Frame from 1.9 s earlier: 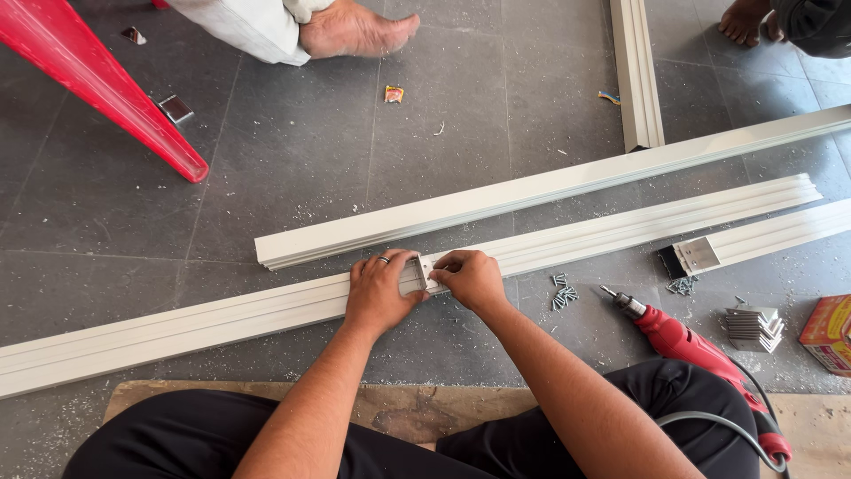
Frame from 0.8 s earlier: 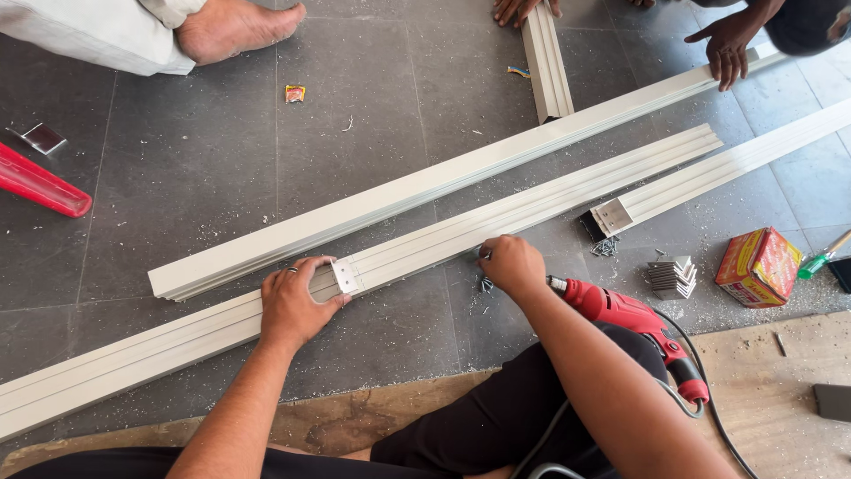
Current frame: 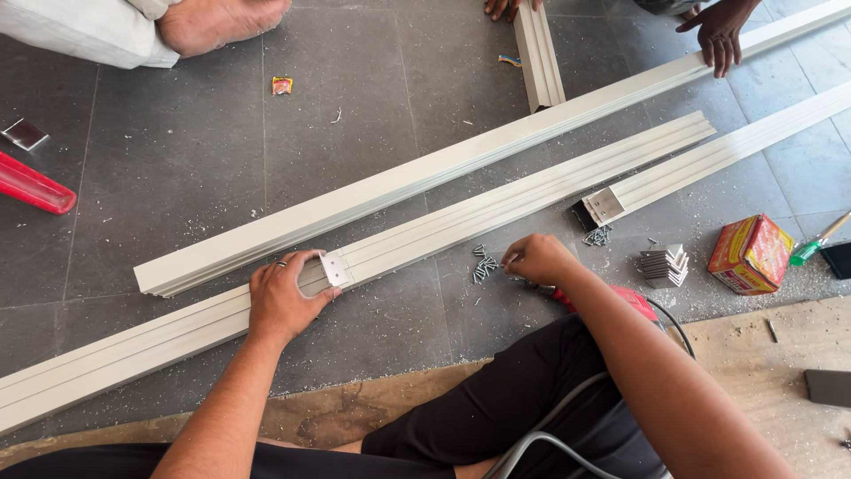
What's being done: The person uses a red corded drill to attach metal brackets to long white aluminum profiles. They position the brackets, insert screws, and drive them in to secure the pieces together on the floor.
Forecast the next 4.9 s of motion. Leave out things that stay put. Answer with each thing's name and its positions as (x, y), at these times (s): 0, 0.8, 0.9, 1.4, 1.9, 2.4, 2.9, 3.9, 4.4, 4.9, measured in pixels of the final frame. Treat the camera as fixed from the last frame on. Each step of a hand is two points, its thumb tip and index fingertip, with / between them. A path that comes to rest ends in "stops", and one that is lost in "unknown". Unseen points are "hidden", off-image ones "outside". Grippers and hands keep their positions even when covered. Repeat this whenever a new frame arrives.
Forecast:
red corded drill: (625, 302) (625, 302) (625, 302) (625, 302) (632, 253) (228, 226) (75, 240) (161, 234) (196, 228) (197, 228)
small metal screw: (511, 259) (509, 264) (508, 265) (504, 274) (462, 262) (406, 245) (326, 222) hidden hidden hidden
right hand: (510, 271)/(507, 265) (503, 278)/(502, 272) (506, 279)/(504, 273) (637, 272)/(647, 309) (655, 231)/(633, 262) (596, 208)/(536, 180) (472, 245)/(465, 226) (386, 259)/(394, 210) (332, 265)/(336, 209) (323, 261)/(330, 220)

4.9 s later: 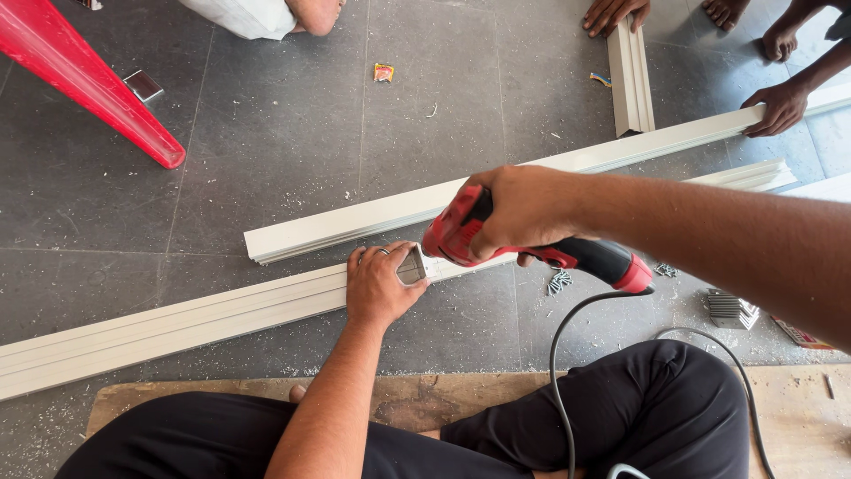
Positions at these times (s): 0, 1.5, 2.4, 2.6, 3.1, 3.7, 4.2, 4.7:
red corded drill: (465, 224) (453, 231) (450, 230) (449, 231) (450, 235) (547, 277) (526, 340) (528, 344)
right hand: (471, 259)/(465, 217) (481, 264)/(458, 221) (486, 263)/(456, 215) (491, 262)/(453, 218) (489, 265)/(453, 225) (539, 293)/(540, 274) (535, 344)/(521, 345) (537, 354)/(515, 352)

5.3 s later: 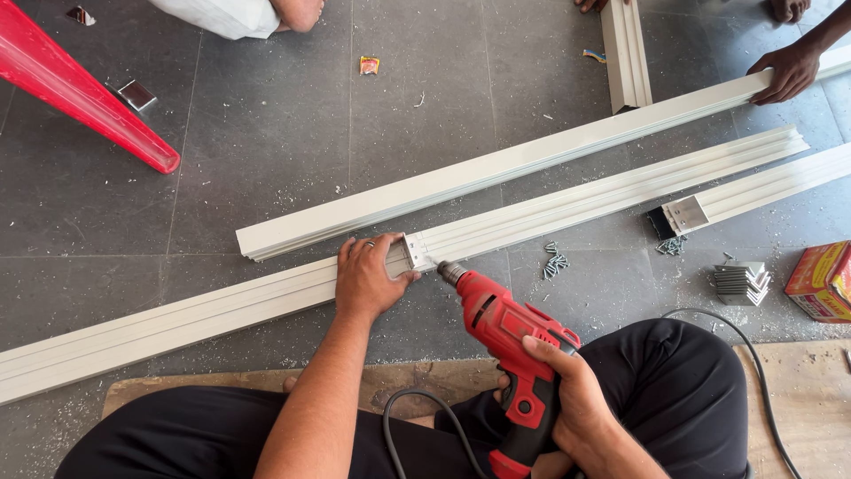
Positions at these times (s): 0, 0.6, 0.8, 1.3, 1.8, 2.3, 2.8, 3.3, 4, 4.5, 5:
red corded drill: (516, 333) (533, 293) (589, 250) (636, 233) (622, 232) (558, 266) (548, 270) (556, 240) (484, 230) (434, 231) (442, 234)
small metal screw: hidden hidden hidden hidden hidden (415, 207) (407, 217) (438, 250) hidden hidden hidden
left hand: (421, 279)/(398, 237) (419, 285)/(397, 232) (423, 279)/(395, 220) (535, 287)/(525, 267) (513, 257)/(509, 255) (404, 204)/(414, 206) (412, 216)/(408, 216) (431, 286)/(406, 233) (433, 277)/(408, 235) stops
right hand: (529, 341)/(509, 342) (558, 308)/(538, 297) (618, 266)/(584, 250) (674, 252)/(623, 228) (654, 249)/(611, 236) (587, 287)/(553, 273) (579, 295)/(549, 275) (570, 259)/(571, 242) (484, 261)/(486, 223) (439, 272)/(455, 227) (456, 276)/(452, 221)

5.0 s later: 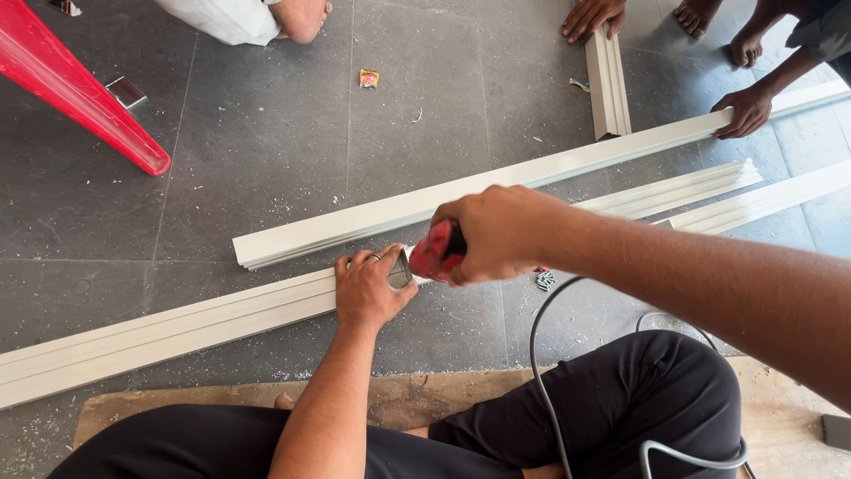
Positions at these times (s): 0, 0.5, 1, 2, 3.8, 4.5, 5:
red corded drill: (440, 249) (450, 247) (508, 274) (679, 317) hidden hidden hidden
long white grooved aluminum profile: (324, 291) (324, 291) (324, 291) (366, 265) (154, 355) (142, 394) (222, 343)
metal angle bracket: (414, 271) (429, 278) (346, 339) outside stops
left hand: (415, 287)/(397, 249) (412, 285)/(394, 248) (410, 282)/(391, 242) (290, 300)/(280, 238) (274, 336)/(252, 287) (275, 360)/(261, 294) (219, 342)/(220, 312)
right hand: (455, 290)/(448, 236) (452, 279)/(455, 243) (464, 293)/(473, 259) (694, 311)/(670, 331) unknown

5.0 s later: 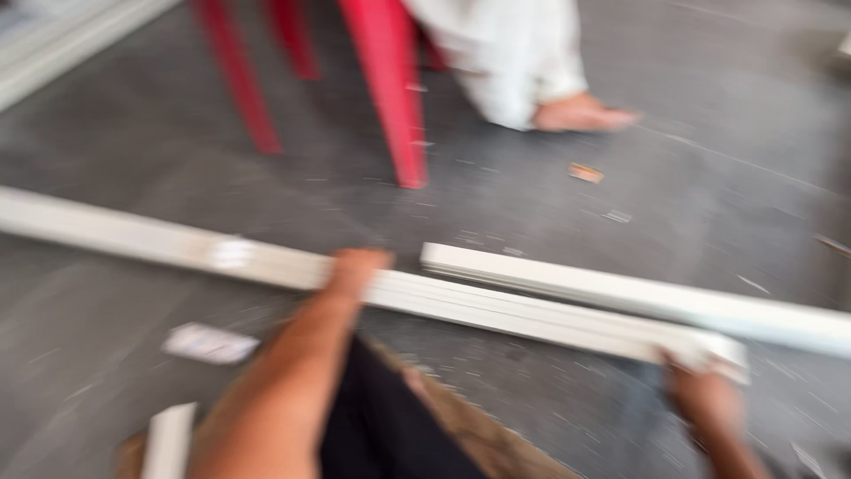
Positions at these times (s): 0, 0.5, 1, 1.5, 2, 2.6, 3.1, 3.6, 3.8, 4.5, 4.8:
long white grooved aluminum profile: (386, 289) (399, 293) (431, 293) (411, 302) stops
metal angle bracket: hidden (654, 382) (652, 341) (604, 337) (597, 342) (589, 346) (597, 343) (605, 362) (607, 361) (601, 355) (605, 344)
left hand: (379, 296)/(390, 277) (311, 284)/(323, 259) (529, 341)/(543, 292) (574, 342)/(576, 312) (576, 338)/(575, 334) (568, 331)/(567, 344) (577, 340)/(577, 337) (591, 341)/(587, 339) (590, 338)/(590, 347) (584, 342)/(587, 346) (590, 351)/(586, 340)
right hand: (650, 363)/(652, 332) (668, 345)/(645, 351) (658, 354)/(669, 327) (608, 353)/(609, 339) (600, 350)/(600, 340) (600, 351)/(599, 340) (605, 347)/(598, 341) (626, 342)/(600, 345) (630, 344)/(603, 346) (625, 338)/(599, 338) (626, 337)/(604, 330)

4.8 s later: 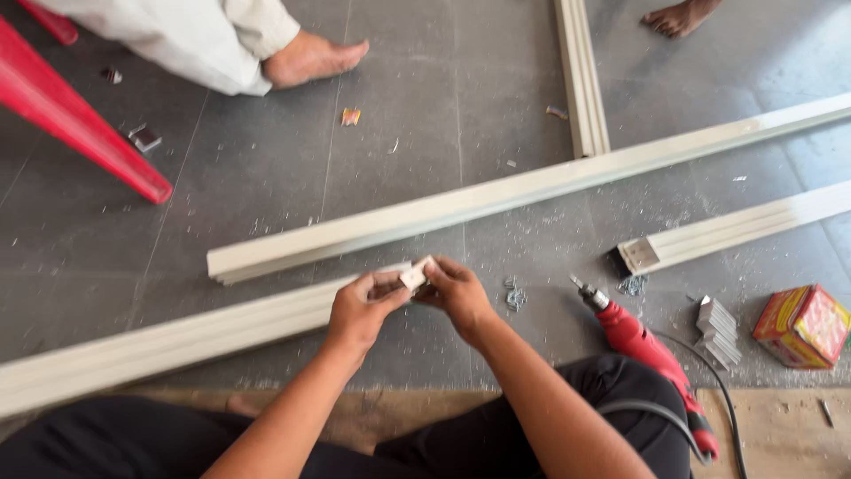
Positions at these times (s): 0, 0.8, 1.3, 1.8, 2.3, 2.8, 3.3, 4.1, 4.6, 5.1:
metal angle bracket: (416, 275) (420, 319) (425, 312) (425, 304) (421, 305) (415, 301) (483, 269) (437, 277) stops
left hand: (406, 289)/(402, 280) (397, 317)/(404, 321) (400, 315)/(407, 321) (411, 312)/(407, 308) (414, 313)/(407, 294) (425, 320)/(411, 296) (453, 366)/(449, 323) (441, 302)/(423, 257) stops
right hand: (428, 261)/(413, 264) (435, 303)/(417, 305) (435, 294)/(419, 302) (435, 297)/(431, 294) (431, 304)/(429, 295) (427, 301)/(434, 286) (488, 267)/(490, 254) (441, 276)/(447, 271) stops

